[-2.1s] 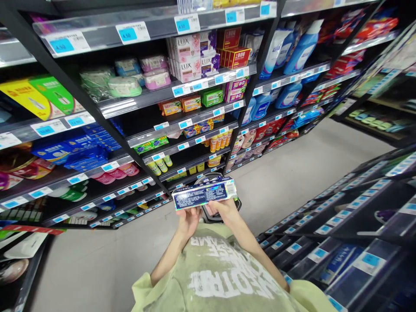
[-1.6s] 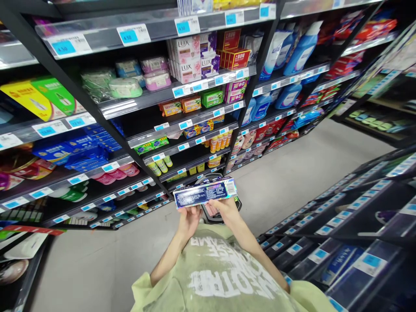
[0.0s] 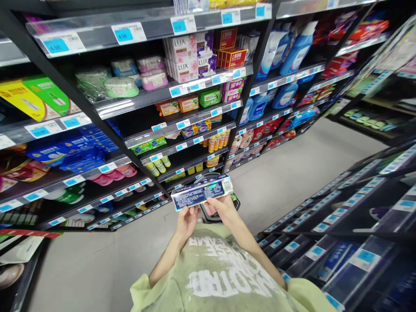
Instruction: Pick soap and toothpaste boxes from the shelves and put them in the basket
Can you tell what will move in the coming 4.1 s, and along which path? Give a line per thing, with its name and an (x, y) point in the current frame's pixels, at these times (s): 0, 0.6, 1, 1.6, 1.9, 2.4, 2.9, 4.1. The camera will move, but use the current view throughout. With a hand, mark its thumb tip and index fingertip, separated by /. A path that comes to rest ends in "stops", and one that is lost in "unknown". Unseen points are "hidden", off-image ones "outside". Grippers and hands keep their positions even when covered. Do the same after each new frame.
dark blue and white toothpaste box: (202, 193) (218, 201) (224, 203) (207, 192) (210, 193) (211, 193) (212, 193) (216, 206)
left hand: (187, 206)/(191, 216) (211, 224)/(211, 216) (217, 229)/(214, 204) (186, 204)/(192, 191) (187, 200)/(191, 186) (188, 199)/(192, 191) (189, 199)/(193, 194) (204, 215)/(200, 202)
right hand: (207, 198)/(210, 188) (228, 180)/(213, 183) (236, 184)/(222, 186) (233, 183)/(221, 178) (234, 184)/(225, 178) (233, 186)/(226, 178) (234, 187)/(227, 180) (239, 188)/(239, 198)

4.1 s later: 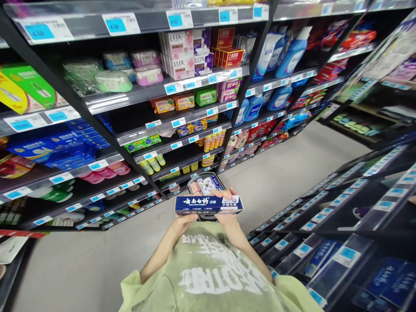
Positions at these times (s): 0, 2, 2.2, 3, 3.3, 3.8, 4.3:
dark blue and white toothpaste box: (209, 205) (217, 222) (216, 220) (206, 209) (204, 205) stops
left hand: (196, 215)/(193, 202) (203, 224)/(205, 211) (200, 219)/(204, 206) (195, 214)/(191, 202) (197, 215)/(191, 198) (197, 215)/(188, 197) (196, 215)/(188, 196)
right hand: (232, 188)/(231, 198) (248, 206)/(244, 224) (243, 209)/(239, 226) (229, 184)/(229, 191) (229, 186)/(229, 190) (228, 188)/(230, 194) (226, 187)/(230, 195)

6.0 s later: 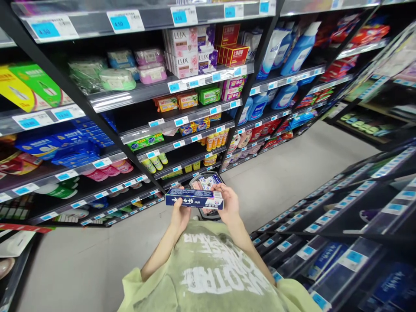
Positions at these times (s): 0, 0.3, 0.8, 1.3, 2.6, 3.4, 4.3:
dark blue and white toothpaste box: (194, 199) (186, 198) (194, 194) (194, 194) (196, 197) (195, 196) (198, 195)
left hand: (182, 196)/(182, 190) (175, 191)/(179, 190) (181, 194)/(179, 194) (176, 196)/(178, 190) (177, 198)/(177, 186) (178, 194)/(178, 187) (189, 204)/(180, 186)
right hand: (221, 186)/(218, 187) (202, 196)/(200, 191) (220, 185)/(210, 188) unknown

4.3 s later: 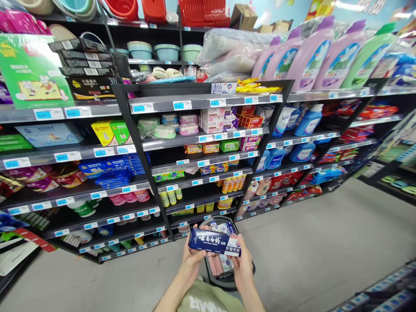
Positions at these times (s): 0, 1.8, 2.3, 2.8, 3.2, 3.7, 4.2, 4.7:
dark blue and white toothpaste box: (215, 242) (289, 220) (259, 226) (248, 221) (248, 249) (179, 297) (184, 277) (200, 285)
left hand: (206, 250)/(197, 226) (279, 209)/(270, 202) unknown
right hand: (238, 236)/(233, 235) (324, 239)/(301, 238) (290, 255)/(271, 251) (269, 251)/(254, 241) (238, 266)/(261, 288) outside outside outside

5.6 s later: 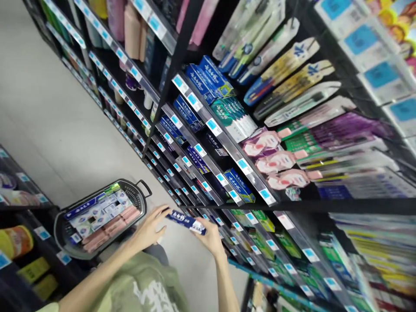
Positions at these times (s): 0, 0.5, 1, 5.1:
dark blue and white toothpaste box: (186, 222) (216, 158) (216, 150) hidden
left hand: (162, 224)/(173, 211) (142, 228)/(152, 224) (142, 226)/(150, 223) unknown
right hand: (193, 231)/(193, 220) (216, 169)/(223, 164) (215, 160)/(223, 156) unknown

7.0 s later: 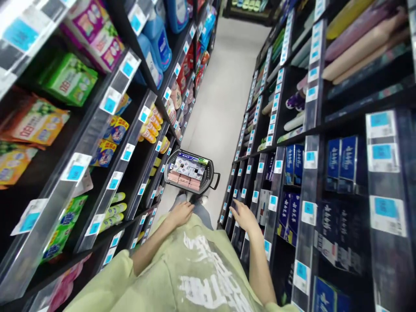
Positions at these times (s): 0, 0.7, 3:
left hand: (193, 211)/(194, 210) (159, 193)/(162, 191) unknown
right hand: (232, 207)/(233, 200) (177, 208)/(179, 202) (218, 180)/(219, 182)

